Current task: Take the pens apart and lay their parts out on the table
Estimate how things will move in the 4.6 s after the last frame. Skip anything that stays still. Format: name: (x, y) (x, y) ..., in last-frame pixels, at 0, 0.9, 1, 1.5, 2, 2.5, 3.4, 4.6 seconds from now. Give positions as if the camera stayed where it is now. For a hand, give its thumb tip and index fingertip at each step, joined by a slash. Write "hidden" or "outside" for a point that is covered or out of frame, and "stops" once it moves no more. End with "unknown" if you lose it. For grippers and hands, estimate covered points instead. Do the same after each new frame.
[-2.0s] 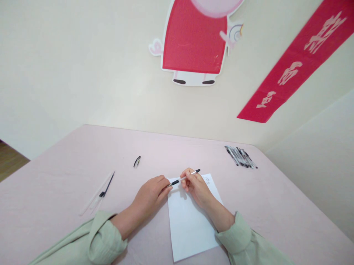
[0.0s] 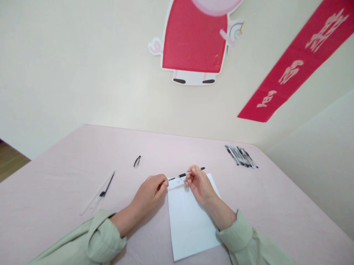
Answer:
left hand: (166, 182)/(166, 191) (168, 183)/(172, 184) (169, 183)/(173, 183) (169, 183)/(173, 184) (170, 186)/(174, 188) (171, 184)/(168, 190) (170, 185)/(170, 190) (171, 185)/(168, 192)
right hand: (192, 169)/(191, 173) (191, 168)/(190, 173) (191, 169)/(189, 173) (185, 174)/(184, 176) (185, 172)/(184, 180) (184, 173)/(183, 178) stops

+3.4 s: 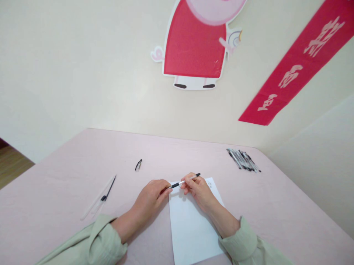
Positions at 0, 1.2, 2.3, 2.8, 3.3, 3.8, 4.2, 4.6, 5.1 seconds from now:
clear pen with black grip: (185, 181) (185, 181) (186, 179) (185, 179) (186, 178) (184, 182) (184, 182) (186, 179) (178, 173)
clear pen cap with black clip: (138, 165) (138, 165) (141, 161) (154, 170) (161, 176) (170, 183) (171, 183) (172, 178) (165, 175)
left hand: (171, 190)/(171, 195) (172, 190)/(169, 197) (141, 168)/(144, 163) (157, 172)/(157, 170) (164, 177)/(163, 176) (170, 184)/(171, 186) (171, 184)/(171, 187) (162, 173)/(163, 174) (163, 174)/(164, 176)
right hand: (185, 178)/(183, 182) (185, 178)/(183, 182) (187, 176)/(183, 179) (187, 177)/(183, 177) (189, 176)/(187, 177) (184, 180)/(182, 182) (184, 180)/(182, 181) (189, 176)/(185, 177) (190, 175)/(188, 173)

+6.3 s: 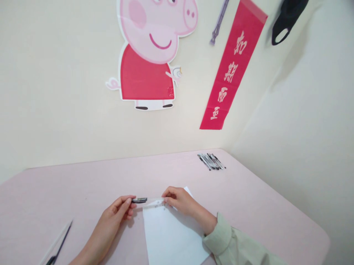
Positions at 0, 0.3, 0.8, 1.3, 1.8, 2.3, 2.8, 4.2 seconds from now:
clear pen with black grip: (152, 199) (199, 162) (220, 162) (220, 163) hidden hidden hidden hidden
clear pen cap with black clip: (139, 200) (189, 157) (215, 157) hidden hidden hidden hidden hidden
thin black ink refill: (64, 239) (64, 239) (64, 239) (64, 239) (64, 239) (78, 228) (124, 189) (128, 191)
small black pen end plug: (52, 261) (52, 261) (52, 261) (52, 261) (52, 261) (72, 243) (126, 195) (138, 195)
left hand: (133, 198)/(136, 197) (132, 198)/(137, 200) (135, 198)/(138, 202) (143, 210)/(147, 213) (98, 252)/(101, 248) (66, 249)/(64, 254) (123, 198)/(121, 197) (117, 202)/(124, 195)
right hand: (165, 201)/(163, 200) (206, 168)/(203, 167) (224, 167)/(222, 166) (225, 167)/(224, 163) (154, 225)/(148, 229) (152, 230)/(146, 238) (153, 227)/(146, 234) (142, 198)/(137, 195)

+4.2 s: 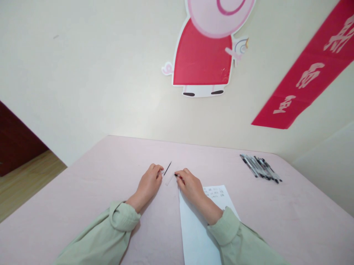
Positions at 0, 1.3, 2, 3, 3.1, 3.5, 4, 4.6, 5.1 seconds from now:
clear empty pen barrel: hidden (152, 152) (145, 152) (163, 172) (163, 172) (165, 172) (161, 170) (162, 171) (163, 174)
thin black ink refill: (168, 169) (168, 169) (174, 168) (185, 169) (182, 169) (183, 172) (176, 167) (160, 171) (159, 173)
left hand: (159, 175)/(164, 171) (156, 162)/(155, 163) (154, 160)/(151, 161) (171, 172)/(168, 173) (172, 172)/(169, 174) (173, 173)/(171, 175) (169, 169)/(167, 170) (172, 171)/(169, 172) (175, 174)/(173, 176)
right hand: (179, 179)/(174, 174) (176, 172)/(170, 171) (179, 168)/(175, 169) (192, 164)/(189, 167) (191, 164)/(188, 167) (181, 170)/(176, 171) (194, 164)/(191, 165) (186, 168)/(186, 170) (178, 174)/(179, 174)

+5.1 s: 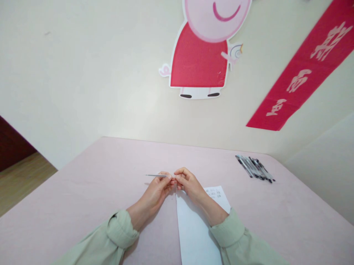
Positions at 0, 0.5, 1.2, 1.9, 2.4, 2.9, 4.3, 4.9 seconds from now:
clear empty pen barrel: (160, 176) (161, 178) (177, 162) (163, 171) stops
thin black ink refill: (157, 175) (157, 178) (174, 161) (160, 169) stops
small black pen end plug: (173, 180) (173, 180) (173, 180) (173, 180) (173, 180) (175, 177) (176, 175) (176, 174)
left hand: (173, 176)/(171, 178) (176, 178)/(174, 179) (156, 176)/(157, 175) (167, 172)/(167, 173) (167, 174)/(167, 171) (164, 169)/(165, 171) stops
right hand: (175, 176)/(176, 176) (176, 176)/(177, 179) (188, 166)/(188, 170) (179, 174)/(178, 175) (178, 178)/(175, 177) (177, 179)/(175, 178) (175, 176)/(178, 174) (176, 175)/(178, 174)

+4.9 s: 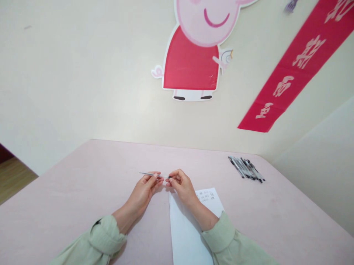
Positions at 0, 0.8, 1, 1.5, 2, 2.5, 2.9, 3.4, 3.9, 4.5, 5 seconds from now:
clear empty pen barrel: (153, 175) (154, 175) (154, 175) (153, 175) (153, 175) (153, 175) (153, 175) (153, 175) (153, 175) (155, 176) (172, 163)
thin black ink refill: (150, 174) (150, 174) (150, 175) (150, 174) (149, 174) (149, 173) (149, 173) (150, 173) (150, 173) (152, 175) (170, 160)
left hand: (158, 174)/(159, 174) (158, 174)/(159, 174) (159, 174)/(160, 175) (159, 174)/(160, 175) (158, 175)/(160, 175) (158, 174)/(160, 175) (159, 174)/(160, 175) (159, 173)/(160, 175) (159, 173)/(160, 175) (162, 175)/(162, 176) (148, 179)/(145, 175)
right hand: (169, 179)/(171, 177) (170, 177)/(171, 181) (170, 176)/(171, 185) (172, 175)/(171, 186) (171, 176)/(171, 184) (169, 179)/(171, 184) (169, 178)/(171, 184) (169, 179)/(171, 185) (169, 179)/(171, 185) (166, 180)/(169, 184) (180, 169)/(179, 174)

